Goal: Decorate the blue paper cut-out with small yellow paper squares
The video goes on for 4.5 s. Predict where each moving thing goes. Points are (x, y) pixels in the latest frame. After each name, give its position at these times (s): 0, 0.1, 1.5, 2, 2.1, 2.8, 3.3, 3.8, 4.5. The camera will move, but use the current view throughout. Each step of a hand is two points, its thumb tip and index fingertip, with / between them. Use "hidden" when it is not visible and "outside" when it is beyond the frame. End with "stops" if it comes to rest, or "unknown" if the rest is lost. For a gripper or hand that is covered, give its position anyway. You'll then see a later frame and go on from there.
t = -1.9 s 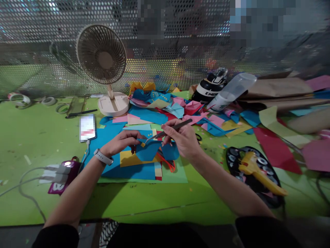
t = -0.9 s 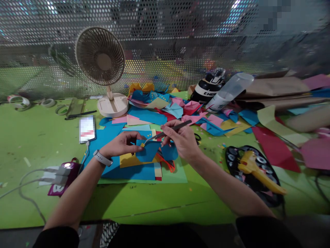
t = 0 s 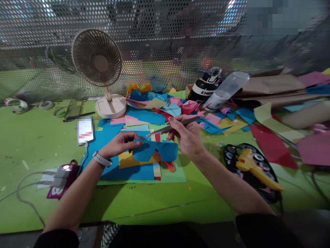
blue paper cut-out: (155, 148) (155, 148) (152, 133) (152, 133) (152, 133) (153, 132) (154, 135) stops
metal tweezers: (173, 126) (174, 126) (192, 158) stops
yellow hot glue gun: (253, 167) (253, 167) (249, 162) (250, 162) (250, 162) (243, 154) (167, 149) stops
left hand: (142, 143)/(140, 145) (142, 143)/(139, 146) (137, 137)/(135, 134) (139, 142)/(137, 138) (139, 143)/(137, 138) (141, 146)/(137, 138) (141, 149)/(139, 140) (142, 148)/(140, 141) (142, 149)/(141, 142)
right hand: (170, 119)/(170, 124) (171, 119)/(171, 124) (243, 166)/(246, 163) unknown

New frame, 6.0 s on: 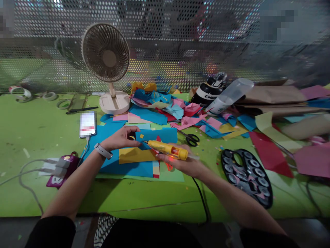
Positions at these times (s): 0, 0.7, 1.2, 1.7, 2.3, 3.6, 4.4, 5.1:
blue paper cut-out: (157, 134) (157, 134) (157, 134) (153, 130) (149, 125) (147, 124) (148, 125) (148, 129)
metal tweezers: (191, 158) (191, 158) (191, 158) (191, 158) (191, 158) (199, 140) (192, 133) (186, 138)
yellow hot glue gun: (168, 149) (168, 149) (168, 149) (210, 157) (244, 163) (248, 166) stops
small yellow paper square: (142, 136) (142, 136) (142, 136) (139, 132) (135, 126) (133, 125) (135, 127) (136, 130)
left hand: (143, 145)/(140, 139) (143, 146)/(140, 139) (143, 145)/(140, 139) (141, 140)/(138, 134) (138, 135)/(135, 129) (136, 133)/(134, 127) (138, 134)/(133, 128) (138, 136)/(134, 131)

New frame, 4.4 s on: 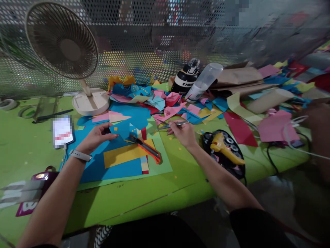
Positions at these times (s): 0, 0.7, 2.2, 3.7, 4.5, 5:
blue paper cut-out: (129, 124) (130, 128) (138, 130) (140, 130) (144, 144) (149, 153)
metal tweezers: (173, 125) (169, 131) (161, 139) (155, 134) (154, 135) (151, 134)
small yellow paper square: (115, 129) (118, 132) (126, 134) (125, 135) (130, 144) (133, 151)
small yellow paper square: hidden (155, 131) (136, 137) (132, 141) (135, 154) (135, 157)
left hand: (119, 136)/(115, 130) (121, 138)/(117, 133) (129, 141)/(126, 137) (131, 142)/(126, 137) (133, 155)/(135, 146) (133, 164)/(139, 153)
right hand: (168, 122)/(169, 126) (163, 130)/(161, 131) (155, 140)/(151, 138) (155, 130)/(153, 130) (151, 132)/(149, 130) (146, 130)/(143, 129)

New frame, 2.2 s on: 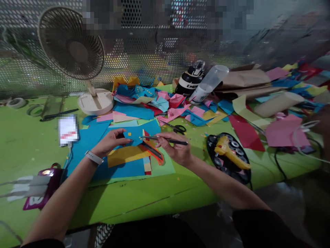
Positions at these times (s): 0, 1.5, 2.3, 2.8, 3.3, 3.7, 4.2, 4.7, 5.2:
blue paper cut-out: (142, 130) (144, 130) (148, 144) (153, 153) (155, 157) (155, 157) (156, 157) (155, 157) (151, 153)
metal tweezers: (165, 139) (159, 135) (159, 136) (156, 134) (152, 136) (152, 136) (153, 136) (154, 136) (172, 129)
small yellow paper square: (129, 134) (129, 135) (134, 144) (136, 151) (137, 154) (137, 154) (138, 154) (137, 155) (135, 150)
small yellow paper square: (140, 137) (135, 141) (139, 153) (138, 157) (139, 160) (140, 161) (140, 160) (140, 161) (136, 155)
left hand: (133, 141)/(130, 137) (135, 142)/(130, 137) (136, 155)/(138, 146) (137, 163)/(142, 153) (137, 167)/(140, 157) (137, 168)/(142, 157) (138, 165)/(143, 155) (139, 161)/(143, 154) (137, 156)/(136, 153)
right hand: (159, 141)/(155, 138) (159, 131)/(156, 130) (155, 132)/(153, 131) (150, 131)/(147, 130) (147, 132)/(143, 131) (146, 132)/(143, 132) (147, 132)/(144, 132) (148, 131)/(146, 132) (171, 125)/(166, 124)

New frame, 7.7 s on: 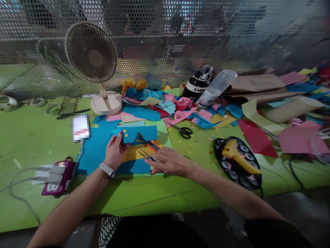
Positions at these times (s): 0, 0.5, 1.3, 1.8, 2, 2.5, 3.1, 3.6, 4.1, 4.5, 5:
blue paper cut-out: (137, 133) (139, 134) (144, 136) (146, 135) (146, 134) (144, 133) (146, 133) (145, 134) (145, 136) (144, 135) (144, 133)
yellow hot glue gun: (238, 156) (238, 156) (235, 152) (218, 137) (176, 132) (175, 128) (176, 129) (175, 129) (173, 131) (172, 128) (176, 125)
small yellow paper square: (124, 131) (126, 130) (132, 131) (131, 131) (131, 131) (128, 131) (130, 132) (130, 133) (129, 135) (129, 136) (128, 133)
small yellow paper square: (126, 135) (127, 134) (132, 136) (133, 135) (132, 135) (131, 136) (132, 137) (132, 137) (131, 140) (131, 140) (130, 137)
right hand: (152, 169)/(145, 160) (194, 152)/(184, 145) (236, 162)/(235, 155) (200, 139)/(201, 139) (162, 139)/(169, 139) (160, 135)/(166, 136) (160, 134)/(167, 137) (160, 136)/(167, 138) (160, 138)/(167, 144) (158, 137)/(166, 140) (163, 129)/(166, 134)

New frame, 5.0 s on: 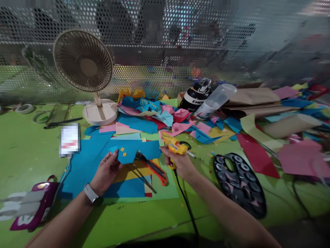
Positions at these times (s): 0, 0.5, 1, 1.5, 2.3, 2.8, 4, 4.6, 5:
yellow hot glue gun: (174, 145) (193, 150) (163, 161) (159, 171) (157, 172) stops
right hand: (160, 148)/(163, 152) (175, 149)/(173, 152) (149, 168)/(150, 173) (146, 181)/(150, 176) (145, 180)/(150, 179) (144, 182)/(150, 179) (143, 182)/(152, 182) stops

